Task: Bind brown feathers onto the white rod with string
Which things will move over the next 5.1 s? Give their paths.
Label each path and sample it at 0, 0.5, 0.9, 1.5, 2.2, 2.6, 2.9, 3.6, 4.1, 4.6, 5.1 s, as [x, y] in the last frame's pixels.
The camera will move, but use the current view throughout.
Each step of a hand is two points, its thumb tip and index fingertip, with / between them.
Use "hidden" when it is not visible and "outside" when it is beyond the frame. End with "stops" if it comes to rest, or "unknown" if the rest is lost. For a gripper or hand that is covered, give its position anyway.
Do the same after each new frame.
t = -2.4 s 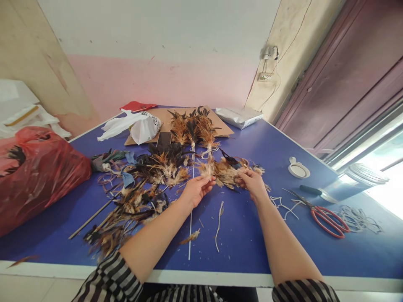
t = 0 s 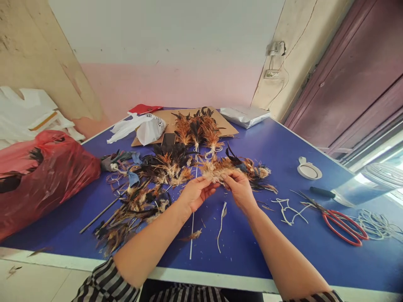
small bunch of light brown feathers: [211, 171] [209, 174] [210, 177] [211, 173] [208, 177] [193, 173] [205, 173] [216, 176] [199, 172] [201, 174] [209, 170]
left hand: [213, 180]/[214, 178] [210, 183]/[210, 181] [212, 185]/[213, 184] [212, 183]/[212, 184] [213, 186]/[213, 186] [205, 180]/[204, 180] [209, 182]/[208, 184] [217, 191]/[217, 194] [207, 182]/[208, 182] [209, 183]/[209, 184] [215, 179]/[217, 179]
right hand: [224, 175]/[225, 179] [215, 183]/[214, 182] [216, 187]/[215, 186] [220, 182]/[222, 186] [213, 183]/[211, 185] [206, 190]/[204, 178] [210, 186]/[207, 181] [216, 186]/[220, 189] [236, 176]/[235, 176] [230, 179]/[230, 181] [231, 175]/[233, 177]

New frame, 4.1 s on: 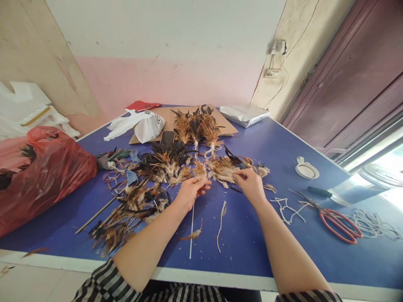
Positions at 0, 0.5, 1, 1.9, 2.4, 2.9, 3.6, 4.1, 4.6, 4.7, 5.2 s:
small bunch of light brown feathers: [200, 171] [201, 173] [209, 169] [215, 164] [211, 172] [205, 172] [205, 175] [204, 177] [208, 176] [209, 176] [214, 179]
single tan feather: hidden [225, 173] [228, 167] [240, 161] [221, 168] [220, 168] hidden hidden hidden hidden hidden
left hand: [207, 181]/[208, 181] [209, 182]/[209, 183] [215, 178]/[217, 177] [224, 171]/[223, 170] [218, 181]/[219, 179] [211, 180]/[212, 180] [210, 183]/[210, 184] [209, 185]/[209, 184] [212, 185]/[213, 186] [213, 186]/[215, 188] [216, 189]/[217, 193]
right hand: [236, 175]/[235, 175] [230, 178]/[230, 180] [231, 174]/[233, 176] [238, 169]/[239, 170] [220, 176]/[220, 177] [220, 177]/[220, 177] [212, 183]/[209, 182] [211, 189]/[207, 186] [213, 184]/[213, 184] [214, 184]/[215, 187] [215, 189]/[214, 192]

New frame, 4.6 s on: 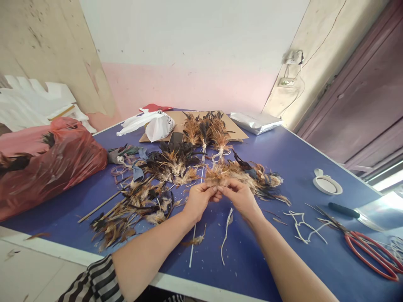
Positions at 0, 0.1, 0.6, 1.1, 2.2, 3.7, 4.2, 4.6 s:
small bunch of light brown feathers: [215, 178] [217, 177] [223, 181] [226, 192] [218, 178] [214, 179] [223, 183] [222, 182]
left hand: [219, 188]/[220, 189] [221, 189]/[222, 191] [224, 192]/[224, 197] [227, 206]/[225, 213] [220, 190]/[221, 189] [219, 190]/[221, 188] [224, 195]/[224, 198] [223, 195]/[223, 197]
right hand: [221, 187]/[221, 188] [222, 187]/[222, 190] [222, 192]/[221, 195] [225, 204]/[220, 204] [220, 188]/[221, 184] [221, 194]/[222, 178] [221, 191]/[221, 193] [220, 190]/[220, 190]

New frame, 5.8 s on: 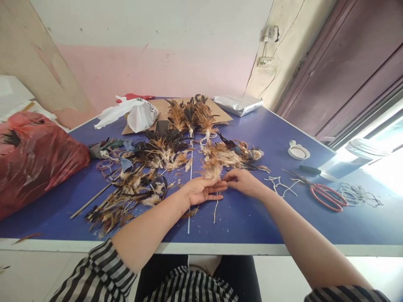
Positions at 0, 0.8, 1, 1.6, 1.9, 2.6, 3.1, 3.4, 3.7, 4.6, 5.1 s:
small bunch of light brown feathers: [212, 169] [209, 168] [208, 167] [208, 168] [208, 168] [209, 168] [208, 167] [207, 166] [206, 165] [197, 157] [210, 165]
short piece of white string: [217, 206] [217, 203] [217, 202] [217, 204] [217, 203] [217, 205] [218, 205] [218, 204] [218, 204] [225, 200] [223, 185]
left hand: [217, 180]/[220, 181] [213, 178]/[216, 177] [213, 178]/[215, 177] [213, 178]/[215, 177] [213, 178]/[215, 177] [213, 178]/[216, 177] [213, 177]/[215, 176] [212, 177]/[214, 175] [212, 176]/[214, 175] [203, 166]/[205, 164] [215, 176]/[217, 177]
right hand: [228, 184]/[224, 183] [226, 183]/[222, 184] [228, 182]/[225, 184] [226, 187]/[224, 188] [225, 187]/[223, 190] [224, 191]/[223, 194] [223, 190]/[223, 193] [224, 188]/[225, 191] [221, 192]/[223, 196] [223, 192]/[222, 195] [223, 177]/[223, 179]

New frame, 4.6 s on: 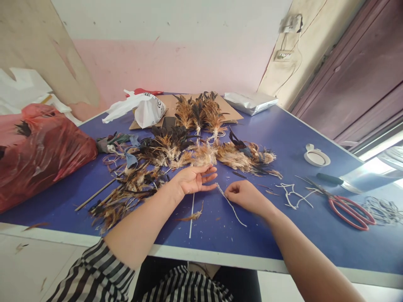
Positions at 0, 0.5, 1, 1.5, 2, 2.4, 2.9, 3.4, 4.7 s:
small bunch of light brown feathers: [203, 157] [216, 167] [216, 167] [223, 177] [216, 165] [207, 158] [217, 171] [216, 165] [218, 165]
short piece of white string: [231, 206] [229, 189] [225, 181] [237, 180] [232, 176] [226, 178] [232, 196] [253, 198] [233, 207]
left hand: [209, 167]/[211, 166] [221, 180]/[223, 180] [220, 179]/[223, 179] [227, 191]/[229, 194] [220, 181]/[224, 181] [211, 170]/[214, 170] [220, 183]/[225, 186] [222, 178]/[225, 179] [224, 180]/[229, 178]
right hand: [229, 196]/[227, 200] [230, 181]/[229, 183] [233, 177]/[234, 181] [253, 167]/[254, 168] [250, 167]/[251, 172] [239, 174]/[237, 174] [235, 199]/[235, 201] [259, 189]/[251, 188] [234, 180]/[228, 172]

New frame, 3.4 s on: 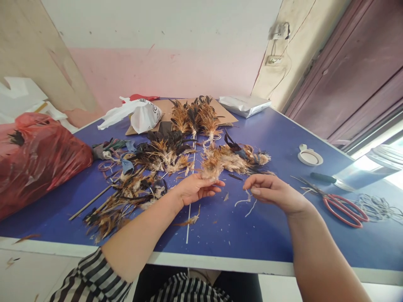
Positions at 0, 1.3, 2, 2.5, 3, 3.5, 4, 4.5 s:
small bunch of light brown feathers: [212, 169] [213, 168] [212, 169] [217, 172] [219, 171] [211, 169] stops
short piece of white string: [248, 200] [224, 210] stops
left hand: [217, 181]/[221, 182] [219, 183]/[224, 181] [219, 179]/[217, 183] [218, 183]/[217, 189] [218, 181]/[217, 188] [215, 179]/[214, 185] stops
right hand: [253, 191]/[246, 190] [229, 183]/[223, 175] [217, 178]/[218, 181] [212, 178]/[213, 178] [214, 176]/[215, 177] [220, 181]/[219, 184] [220, 180]/[219, 182] [222, 182]/[221, 185]

